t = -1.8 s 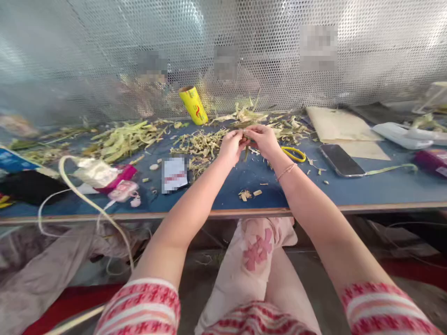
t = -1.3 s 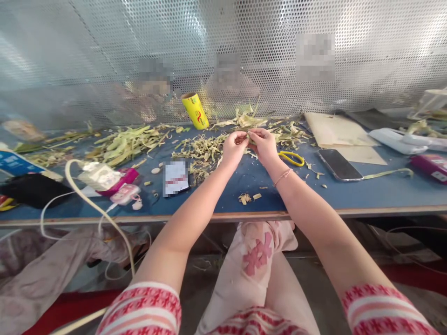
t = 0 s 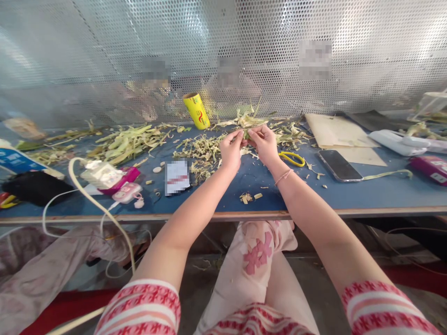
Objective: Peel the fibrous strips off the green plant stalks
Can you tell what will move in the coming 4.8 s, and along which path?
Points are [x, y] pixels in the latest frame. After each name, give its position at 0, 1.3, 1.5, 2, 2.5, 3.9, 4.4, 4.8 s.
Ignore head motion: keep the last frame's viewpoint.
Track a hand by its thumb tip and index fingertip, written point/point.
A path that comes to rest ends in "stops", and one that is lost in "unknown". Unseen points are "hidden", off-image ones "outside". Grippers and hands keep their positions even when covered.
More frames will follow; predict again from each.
left hand: [243, 129]/[244, 130] [243, 129]/[244, 130] [244, 129]/[245, 129] [243, 131]/[245, 127] [243, 131]/[241, 124] [243, 129]/[241, 129] [240, 127]/[239, 118] [240, 127]/[240, 120]
right hand: [246, 129]/[252, 134] [250, 134]/[248, 135] [249, 131]/[253, 128] [247, 134]/[243, 128] [243, 134]/[245, 122] [243, 132]/[242, 128] [246, 132]/[243, 116] [247, 131]/[241, 121]

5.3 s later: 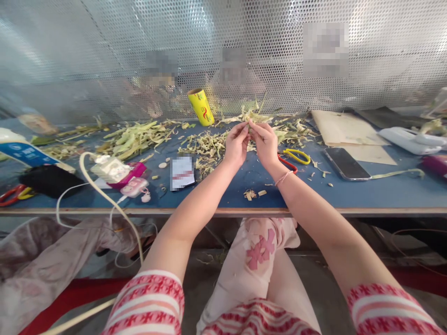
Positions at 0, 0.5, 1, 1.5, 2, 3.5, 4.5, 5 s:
green plant stalk: [249, 128] [249, 128] [251, 129] [252, 129] [248, 128] [250, 129] [250, 133] [255, 136]
left hand: [246, 124]/[247, 120] [244, 126]/[244, 124] [250, 128]/[249, 126] [254, 128]/[250, 127] [247, 127]/[245, 126] [249, 124]/[247, 125] [247, 131]/[247, 130] [254, 133]/[252, 135]
right hand: [251, 128]/[244, 122] [250, 133]/[244, 122] [253, 125]/[250, 127] [252, 127]/[250, 126] [249, 132]/[244, 124] [247, 133]/[248, 119] [245, 136]/[247, 129] [254, 125]/[259, 138]

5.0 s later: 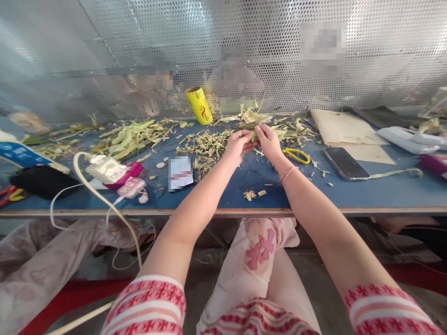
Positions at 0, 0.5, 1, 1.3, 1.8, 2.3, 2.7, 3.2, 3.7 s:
left hand: [254, 133]/[252, 134] [251, 134]/[249, 135] [252, 132]/[250, 135] [254, 134]/[251, 137] [257, 133]/[252, 136] [249, 131]/[245, 135] [246, 131]/[245, 134] [249, 126]/[245, 133] [246, 127]/[243, 131]
right hand: [254, 124]/[259, 137] [250, 128]/[256, 135] [251, 126]/[259, 135] [253, 130]/[261, 141] [252, 124]/[258, 137] [250, 132]/[256, 143] [250, 133]/[256, 142] [251, 127]/[255, 138] [246, 135]/[247, 139]

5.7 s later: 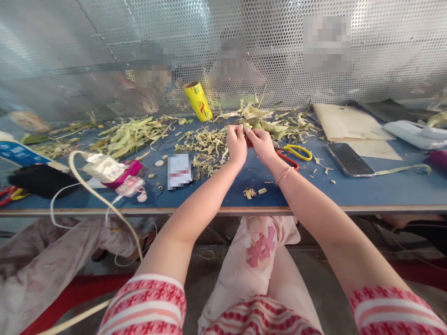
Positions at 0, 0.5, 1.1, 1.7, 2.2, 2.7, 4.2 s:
right hand: [242, 126]/[247, 139] [241, 131]/[252, 139] [250, 120]/[255, 133] [254, 121]/[258, 134] [251, 121]/[256, 134] [250, 125]/[255, 134] [248, 123]/[253, 137]

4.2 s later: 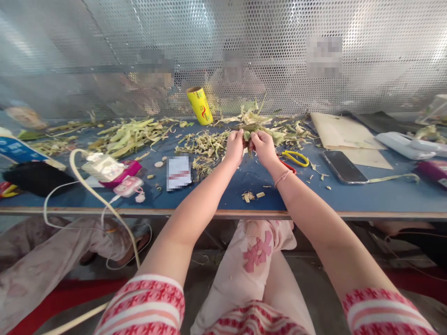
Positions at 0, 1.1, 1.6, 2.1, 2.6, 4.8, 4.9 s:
right hand: [249, 129]/[253, 143] [248, 129]/[252, 141] [251, 126]/[255, 141] [252, 126]/[259, 137] [248, 128]/[253, 140] [253, 133]/[262, 138] [256, 134]/[265, 138]

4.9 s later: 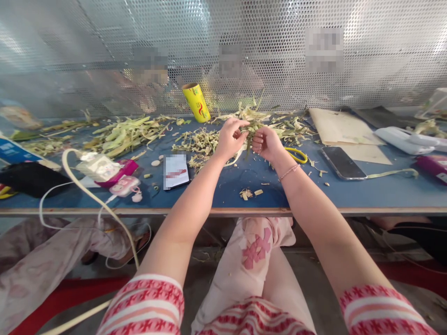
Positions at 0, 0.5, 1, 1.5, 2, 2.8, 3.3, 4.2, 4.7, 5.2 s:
green plant stalk: [250, 135] [252, 134] [245, 132] [244, 132] [250, 137] [248, 132] [248, 135] [251, 134] [243, 134] [241, 133]
left hand: [250, 132]/[249, 127] [249, 130]/[248, 134] [245, 131]/[244, 133] [244, 130]/[243, 133] [248, 124]/[247, 128] [246, 123]/[244, 128] [248, 124]/[242, 136] [251, 126]/[245, 137] [239, 121]/[239, 133] [238, 119]/[236, 131]
right hand: [254, 130]/[263, 135] [252, 126]/[260, 134] [249, 130]/[253, 139] [248, 129]/[252, 138] [251, 124]/[255, 133] [249, 131]/[252, 137] [249, 128]/[254, 137] [251, 123]/[256, 133] [241, 133]/[248, 139] [240, 132]/[248, 138]

